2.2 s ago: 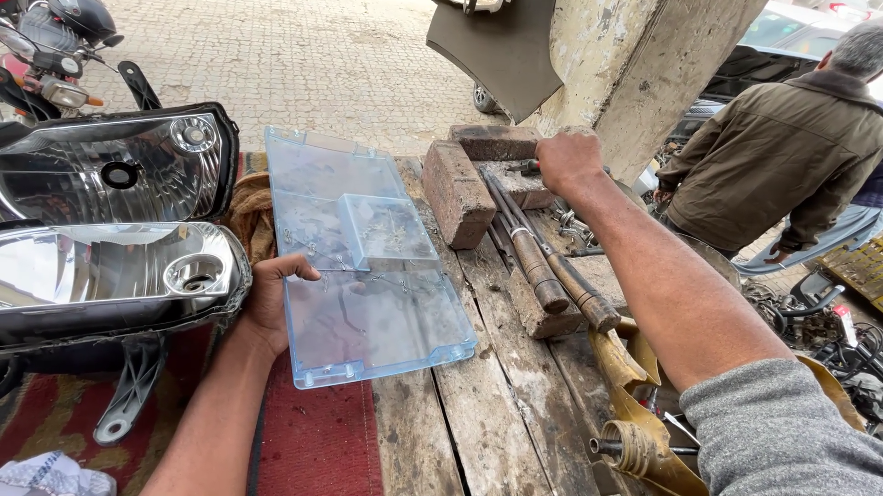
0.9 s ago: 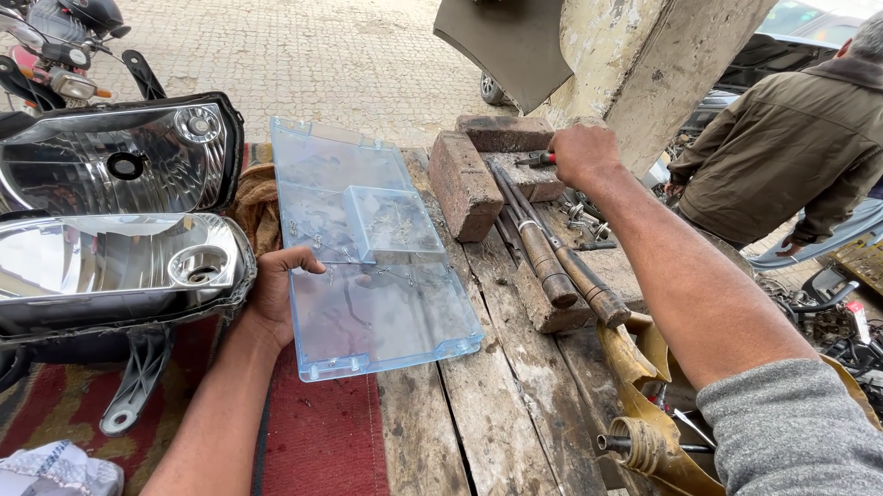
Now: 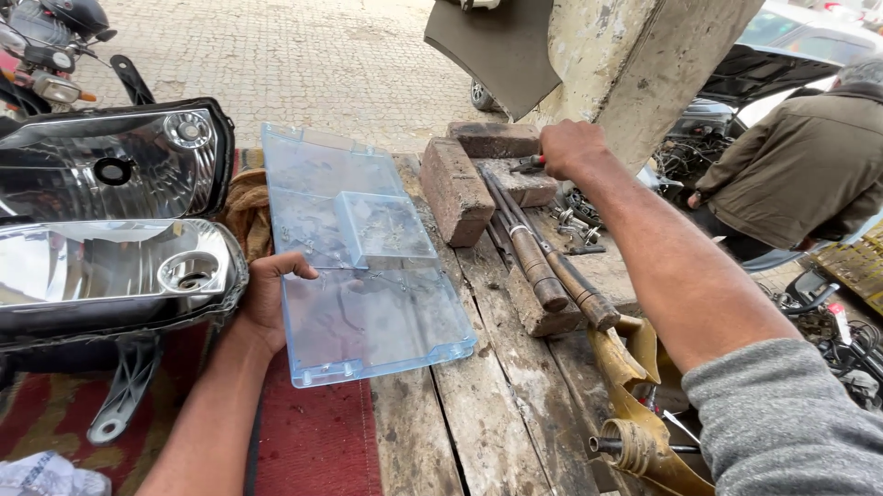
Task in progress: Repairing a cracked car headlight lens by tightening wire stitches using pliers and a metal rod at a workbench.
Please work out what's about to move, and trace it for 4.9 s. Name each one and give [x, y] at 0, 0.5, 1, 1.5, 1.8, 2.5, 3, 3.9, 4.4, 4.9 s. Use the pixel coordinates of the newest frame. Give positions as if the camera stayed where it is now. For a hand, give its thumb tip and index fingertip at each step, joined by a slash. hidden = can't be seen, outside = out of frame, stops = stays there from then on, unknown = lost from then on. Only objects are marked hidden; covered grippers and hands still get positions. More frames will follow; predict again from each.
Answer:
red-handled needle-nose pliers: [542, 163] [540, 171] [544, 171] [540, 179] stops
right hand: [550, 168]/[546, 165] [539, 175]/[542, 182] [551, 184]/[552, 180] [551, 194]/[549, 189] [551, 194]/[549, 189] [549, 195]/[546, 192] [552, 192]/[548, 188] [552, 195]/[551, 184] [553, 198]/[554, 182] [548, 201]/[549, 183]

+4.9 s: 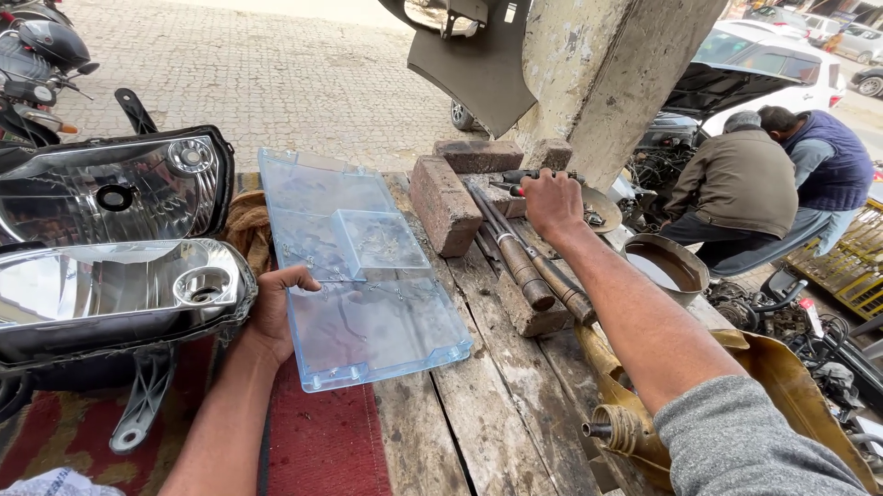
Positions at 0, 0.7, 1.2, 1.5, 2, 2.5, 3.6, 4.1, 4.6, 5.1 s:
red-handled needle-nose pliers: [520, 190] [525, 191] [525, 190] [524, 188] [526, 185] [527, 187] [510, 173] [490, 253] [482, 278] [479, 279]
left hand: [333, 293]/[330, 266] [339, 292]/[329, 269] [333, 296]/[326, 269] [332, 295]/[326, 270] [338, 295]/[327, 267] [335, 297]/[324, 269] [311, 287]/[301, 274] [314, 292]/[319, 273] stops
right hand: [530, 210]/[531, 193] [534, 209]/[532, 195] [532, 209]/[532, 192] [534, 206]/[534, 189] [533, 208]/[535, 188] [537, 208]/[537, 188] [529, 187]/[506, 168] [516, 260]/[489, 259] [500, 283]/[475, 286] [499, 282]/[471, 282]

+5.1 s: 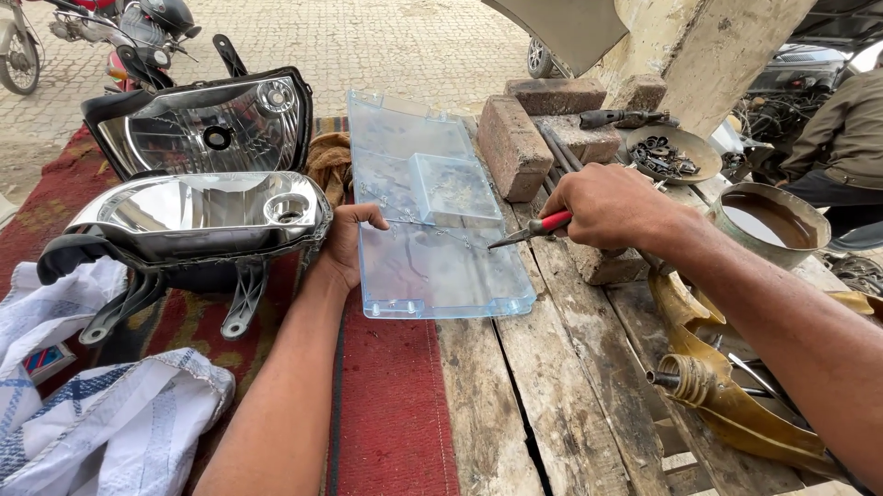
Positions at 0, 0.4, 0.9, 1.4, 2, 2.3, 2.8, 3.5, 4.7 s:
red-handled needle-nose pliers: [548, 225] [549, 234] [552, 231] [537, 223] [528, 227] [523, 233] [520, 235] [527, 237] [519, 248]
right hand: [569, 227]/[539, 227] [566, 231]/[544, 233] [558, 230]/[541, 227] [560, 227]/[536, 223] [562, 229]/[536, 227] [563, 232]/[541, 232] [557, 238]/[542, 234] [556, 240]/[550, 238] [554, 236]/[554, 242]

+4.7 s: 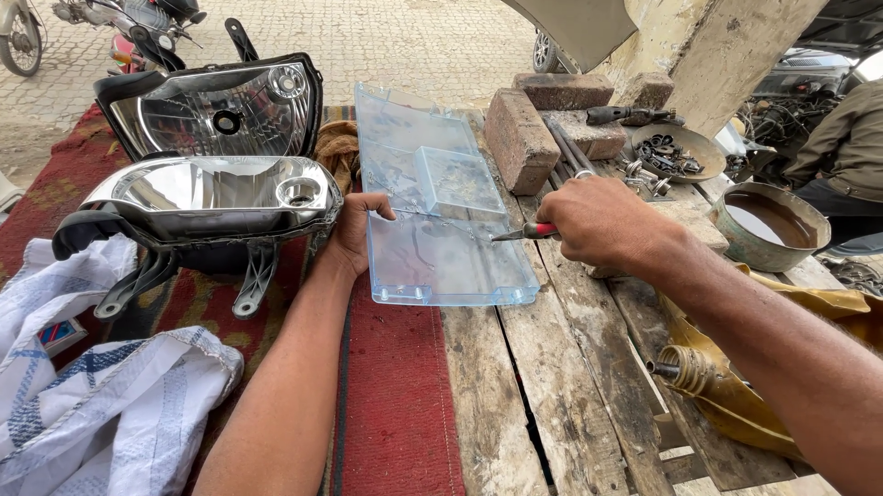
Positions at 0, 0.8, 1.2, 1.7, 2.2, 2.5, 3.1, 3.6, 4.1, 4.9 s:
red-handled needle-nose pliers: [542, 230] [553, 242] [558, 201] [558, 245] stops
right hand: [561, 230]/[560, 236] [535, 239]/[550, 238] [546, 222]/[554, 223] [595, 154]/[615, 167] [693, 171]/[731, 200] [699, 176]/[744, 204] [532, 205]/[496, 197] [523, 233]/[493, 228] [526, 238]/[492, 238] [526, 233]/[493, 230]

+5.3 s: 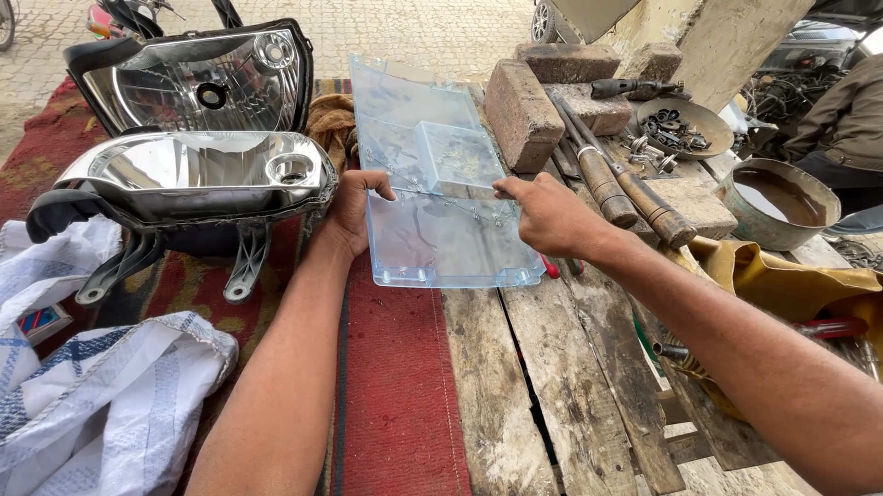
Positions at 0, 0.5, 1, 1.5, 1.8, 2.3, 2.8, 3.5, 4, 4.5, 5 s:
clear blue cracked plastic panel: [432, 179] [433, 178] [432, 178] [430, 176] [432, 166] [439, 164] [444, 174] [438, 169] [441, 174] [451, 149] [450, 117]
metal rod with wooden handle: [618, 172] [618, 172] [618, 172] [618, 172] [621, 169] [629, 161] [561, 135] [494, 226] [508, 202] [453, 228] [457, 231]
left hand: [391, 202]/[396, 179] [394, 202]/[397, 178] [396, 203]/[399, 176] [397, 200]/[397, 176] [371, 128]/[381, 124] [288, 123]/[314, 99] [389, 164]/[404, 158] [349, 118]/[406, 129] [381, 156]/[393, 150] [394, 196]/[404, 152] [379, 176]/[402, 131]
right hand: [528, 205]/[492, 192] [524, 212]/[495, 205] [513, 200]/[495, 185] [607, 151]/[611, 148] [615, 175]/[620, 186] [620, 170]/[632, 191] [525, 182]/[541, 179] [484, 245]/[485, 258] [494, 210]/[491, 224] [453, 208]/[460, 204] [454, 257]/[465, 256]

